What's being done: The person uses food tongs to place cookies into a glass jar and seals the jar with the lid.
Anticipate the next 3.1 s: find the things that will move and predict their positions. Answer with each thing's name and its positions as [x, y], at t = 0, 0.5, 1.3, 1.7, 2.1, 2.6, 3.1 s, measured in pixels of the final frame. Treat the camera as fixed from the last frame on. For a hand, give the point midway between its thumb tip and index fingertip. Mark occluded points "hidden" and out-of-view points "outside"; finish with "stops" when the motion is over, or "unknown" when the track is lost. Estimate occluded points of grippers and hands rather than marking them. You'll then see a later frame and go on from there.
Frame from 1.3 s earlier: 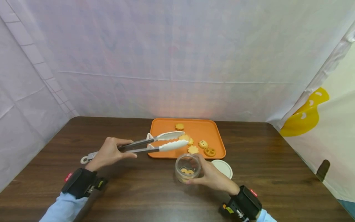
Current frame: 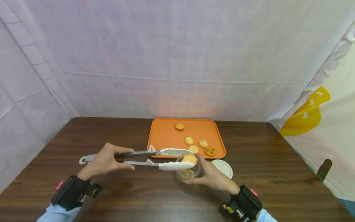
metal tongs with white tips: [141, 158] [141, 160] [141, 160] [141, 159] [141, 153] [140, 146] [141, 142]
pale flower-shaped cookie: [190, 160] [189, 162] [184, 166] stops
left hand: [134, 160] [134, 161] [134, 161] [134, 161] [135, 155] [136, 149] [138, 144]

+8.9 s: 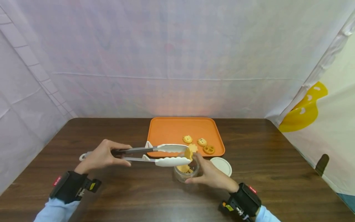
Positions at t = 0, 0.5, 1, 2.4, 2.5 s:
metal tongs with white tips: [138, 155] [138, 157] [138, 159] [139, 149] [138, 147]
golden-brown scalloped cookie: [188, 154] [188, 157] [189, 159] [189, 169] [189, 169]

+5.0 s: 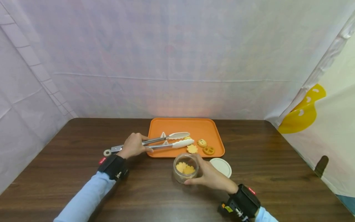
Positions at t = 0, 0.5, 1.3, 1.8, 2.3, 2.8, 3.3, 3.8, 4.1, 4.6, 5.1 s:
metal tongs with white tips: [152, 144] [151, 143] [142, 142] [138, 146] [136, 150] [137, 154] [138, 158] [138, 158] [138, 157] [140, 154] [146, 143]
yellow lion-face cookie: [187, 139] [188, 136] [182, 134] [184, 141] [184, 149] [186, 156] [186, 161] [186, 161] [181, 166] stops
left hand: [151, 145] [150, 144] [139, 145] [134, 149] [131, 153] [131, 156] [132, 159] [132, 159] [132, 159] [134, 155] [142, 145]

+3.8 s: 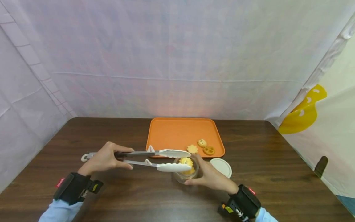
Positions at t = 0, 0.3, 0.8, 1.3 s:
metal tongs with white tips: [139, 158] [139, 158] [141, 155] [146, 144]
left hand: [133, 160] [133, 159] [135, 156] [143, 145]

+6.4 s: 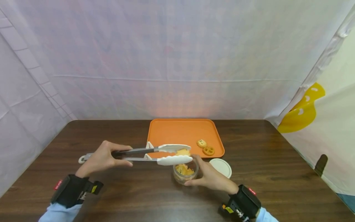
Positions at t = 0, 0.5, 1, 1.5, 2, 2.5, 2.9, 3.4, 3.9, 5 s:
metal tongs with white tips: [139, 155] [142, 158] [143, 160] [143, 160] [143, 159] [145, 148] [150, 143] [158, 145] [163, 146] [164, 145]
pale leaf-shaped cookie: [183, 153] [186, 158] [187, 161] stops
left hand: [132, 157] [136, 160] [137, 162] [137, 161] [137, 161] [141, 150] [147, 145] [157, 145] [162, 146] [163, 147]

